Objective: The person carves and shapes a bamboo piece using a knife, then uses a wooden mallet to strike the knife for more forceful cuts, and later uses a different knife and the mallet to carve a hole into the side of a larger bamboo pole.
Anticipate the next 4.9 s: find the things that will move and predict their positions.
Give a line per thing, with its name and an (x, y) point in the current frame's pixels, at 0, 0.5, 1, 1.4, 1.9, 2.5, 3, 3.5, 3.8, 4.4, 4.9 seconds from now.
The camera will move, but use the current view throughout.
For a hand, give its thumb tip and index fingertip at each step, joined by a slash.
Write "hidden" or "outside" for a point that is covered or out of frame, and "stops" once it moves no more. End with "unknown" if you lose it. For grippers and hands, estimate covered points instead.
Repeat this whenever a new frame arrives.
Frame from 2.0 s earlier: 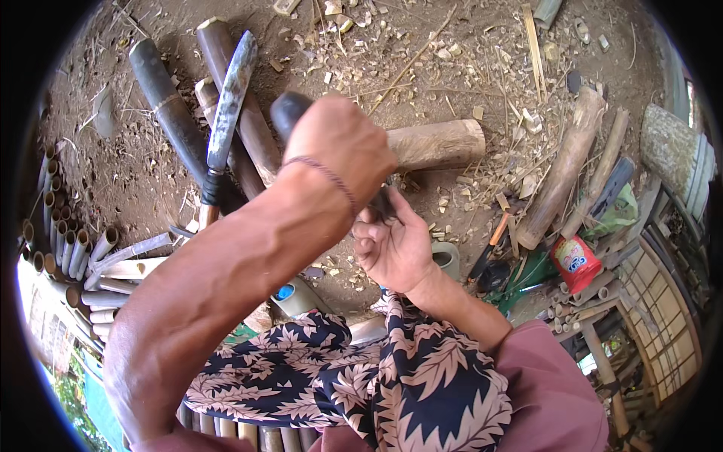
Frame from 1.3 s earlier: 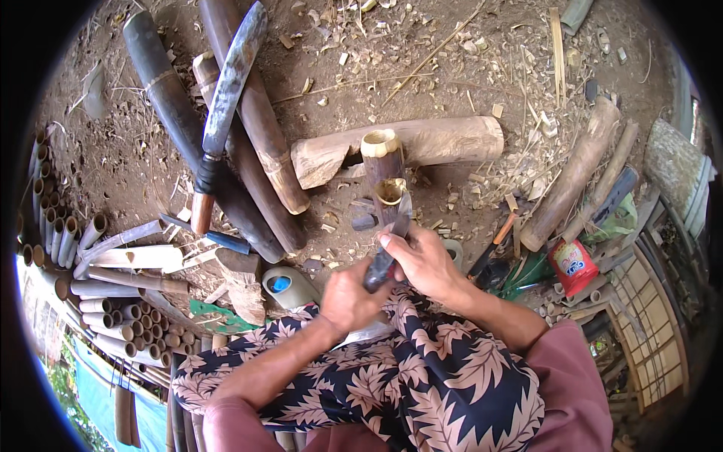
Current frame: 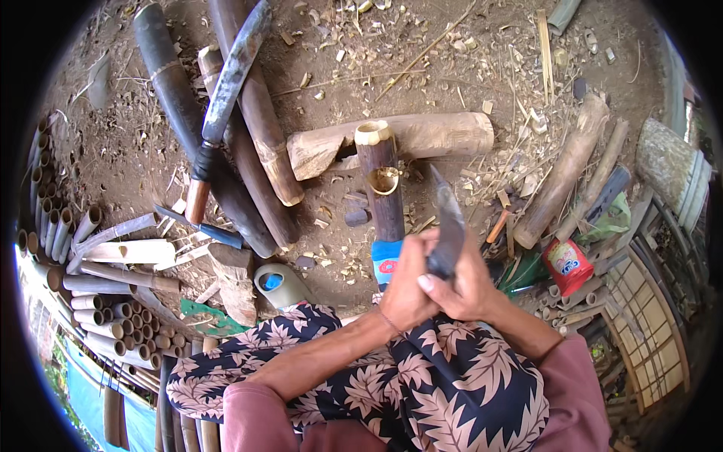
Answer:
curved carving knife with dark handle: (447, 232) (451, 206) (385, 232) (444, 193) (431, 135) (517, 168) (509, 192) stops
machete with reddish wooden handle: (221, 107) (221, 107) (221, 107) (221, 107) (221, 107) (313, 26) stops
thick brown bamboo pole: (254, 97) (254, 97) (254, 97) (254, 97) (254, 97) (255, 87) (277, 131) (444, 215) (360, 224) (424, 325) (479, 313)
left hand: (455, 279)/(435, 237) (413, 200)/(442, 207) (388, 208)/(378, 231) (427, 185)/(434, 209) (371, 210)/(380, 207) (294, 85)/(259, 84) (266, 186)/(288, 126) (379, 322)/(443, 223) (396, 284)/(392, 178) (518, 375)/(520, 314) (503, 361)/(538, 335)
right hand: (431, 260)/(433, 243) (453, 229)/(445, 209) (385, 248)/(384, 217) (447, 197)/(435, 182) (417, 164)/(420, 162) (512, 169)/(538, 152) (412, 269)/(361, 223) (401, 317)/(387, 249) (381, 318)/(374, 261) (424, 234)/(447, 180) unknown

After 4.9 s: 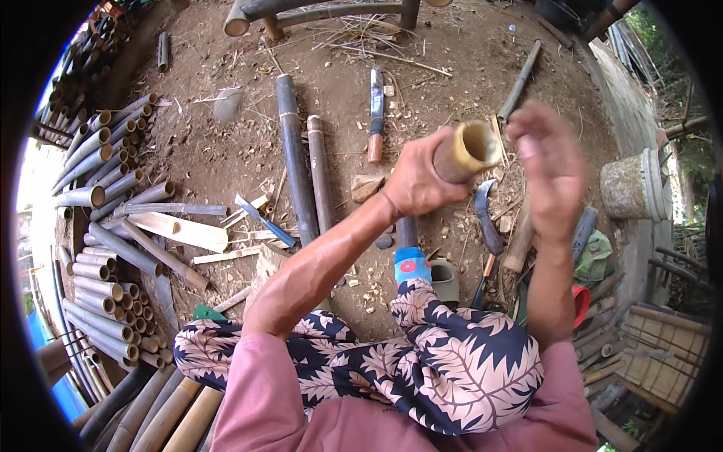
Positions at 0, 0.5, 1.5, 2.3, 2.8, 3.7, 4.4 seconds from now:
curved carving knife with dark handle: (486, 219) (486, 219) (457, 243) (453, 238) (404, 248) (439, 190) (372, 219)
thick brown bamboo pole: (450, 164) (398, 118) (340, 162) stops
left hand: (473, 184)/(467, 143) (431, 69)/(389, 54) (433, 218)/(454, 227) (425, 214)/(443, 217) (403, 225)/(400, 241) (393, 193)/(428, 210) (351, 228)/(351, 212)
right hand: (525, 144)/(531, 106) (554, 85)/(536, 64) (463, 230)/(453, 214) (448, 226)/(440, 213) (398, 249)/(406, 229) (420, 200)/(424, 194) (385, 198)/(367, 208)

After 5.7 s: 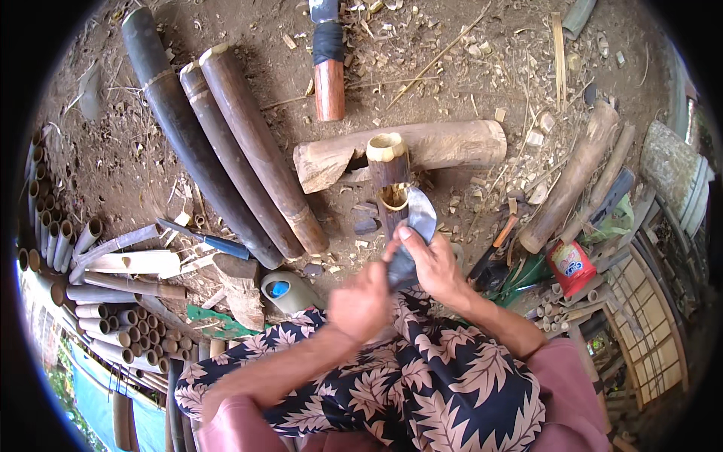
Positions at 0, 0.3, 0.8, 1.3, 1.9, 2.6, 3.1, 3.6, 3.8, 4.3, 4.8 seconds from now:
curved carving knife with dark handle: (407, 246) (340, 261) (346, 261) (417, 241) (535, 181) (542, 305) stops
chisel with blue handle: (206, 238) (206, 238) (206, 238) (206, 238) (206, 238) (317, 235) (344, 242) (347, 242) (348, 242) (351, 242) (361, 259)
wooden log mallet: (572, 179) (572, 179) (572, 179) (572, 179) (572, 179) (600, 205) (577, 447) (353, 444) (384, 389) (468, 337) (543, 431)
left hand: (384, 290)/(377, 263) (313, 276)/(316, 261) (319, 279)/(322, 260) (422, 283)/(403, 261) (208, 234)/(215, 216) (289, 218)/(283, 205) (320, 232)/(317, 219) (395, 202)/(369, 171) (402, 205)/(399, 165) (364, 229)/(355, 231) (373, 255)/(372, 252)
right hand: (404, 229)/(394, 236) (381, 238)/(360, 241) (385, 236)/(365, 238) (410, 220)/(409, 234) (522, 122)/(534, 132) (594, 232)/(585, 207) (533, 444)/(605, 419) (477, 364)/outside (499, 337)/(498, 396) (486, 350)/(541, 302) (507, 426)/(603, 393)

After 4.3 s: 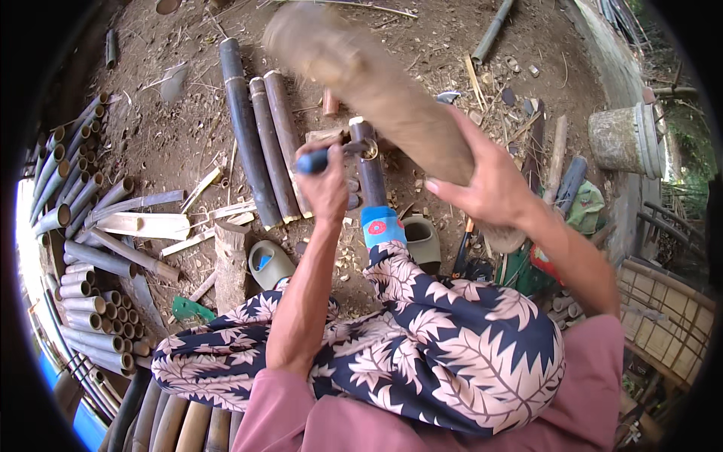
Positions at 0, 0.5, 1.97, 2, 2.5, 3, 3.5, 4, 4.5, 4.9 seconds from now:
chisel with blue handle: (333, 155) (339, 157) (399, 112) (401, 114) (407, 136) (362, 139) (340, 147) (388, 112) (346, 125) (334, 102)
wooden log mallet: (390, 107) (461, 91) (505, 142) (504, 143) (499, 158) (399, 128) (358, 116) (497, 141) (372, 87) (493, 134)
left hand: (342, 148)/(336, 145) (346, 155)/(345, 151) (406, 123)/(412, 94) (408, 126)/(415, 97) (411, 146)/(420, 123) (373, 154)/(377, 133) (362, 160)/(370, 145) (404, 122)/(393, 103) (364, 127)/(358, 114) (344, 70)/(323, 74)
right hand: (439, 184)/(441, 107) (456, 145)/(468, 57) (502, 198)/(515, 154) (501, 200)/(515, 157) (492, 206)/(508, 165) (443, 205)/(462, 144) (422, 182)/(426, 111) (492, 155)/(516, 100) (439, 160)/(442, 92) (483, 137)/(503, 121)

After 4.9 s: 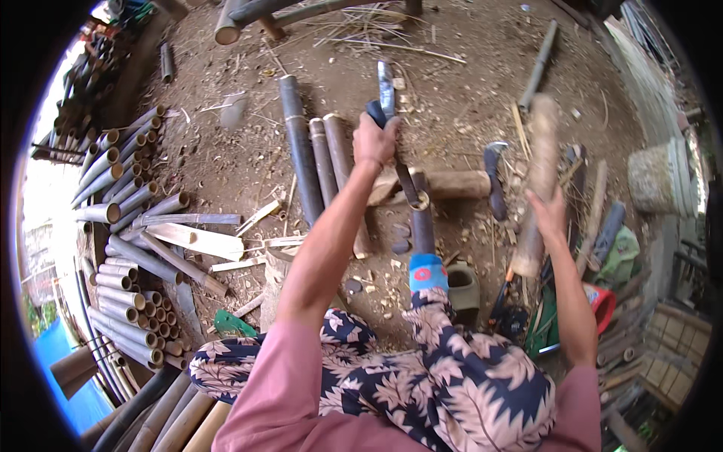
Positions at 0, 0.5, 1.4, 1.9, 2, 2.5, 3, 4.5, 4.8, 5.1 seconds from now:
curved carving knife with dark handle: (495, 181) (495, 181) (495, 181) (495, 181) (495, 181) (495, 181) (496, 178) (427, 259) (477, 230) (460, 252)
thick brown bamboo pole: (345, 175) (353, 187) (436, 146) (448, 197) (454, 186) (445, 178) (357, 206) (348, 201) stops
chisel with blue handle: (393, 153) (367, 135) stops
wooden log mallet: (538, 186) (553, 213) (522, 174) stops
left hand: (403, 123)/(383, 125) (352, 155)/(330, 146) (472, 155)/(451, 123) (487, 208)/(483, 169) (476, 210)/(473, 175) (476, 130)/(452, 105) (360, 190)/(336, 170) (429, 230)/(420, 255) (446, 211)/(466, 212) (441, 221)/(459, 232)
right hand: (528, 193)/(547, 176) (545, 226)/(568, 211) (532, 231)/(557, 190) (361, 187)/(392, 121) (318, 200)/(373, 97) (520, 134)/(525, 125) (493, 203)/(503, 165) (426, 258)/(428, 239) (473, 222)/(467, 210) (463, 235)/(457, 224)

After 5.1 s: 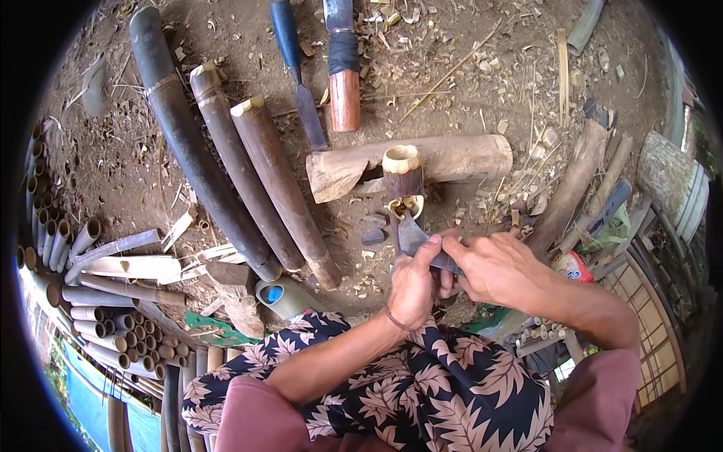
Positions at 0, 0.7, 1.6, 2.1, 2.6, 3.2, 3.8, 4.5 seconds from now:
curved carving knife with dark handle: (452, 258) (417, 246) (468, 235) (347, 264) (406, 271) (441, 258) (481, 224) (399, 245)
left hand: (434, 237)/(455, 238) (422, 234)/(416, 254) (451, 313)/(436, 259) (318, 292)/(322, 263) (395, 314)/(388, 295) (445, 309)/(432, 263) (440, 225)/(460, 241) (413, 237)/(397, 262)
right hand: (466, 270)/(457, 242) (424, 274)/(423, 236) (451, 240)/(460, 235) (399, 252)/(369, 250) (404, 251)/(397, 258) (429, 276)/(430, 261) (477, 245)/(471, 230) (405, 274)/(406, 239)

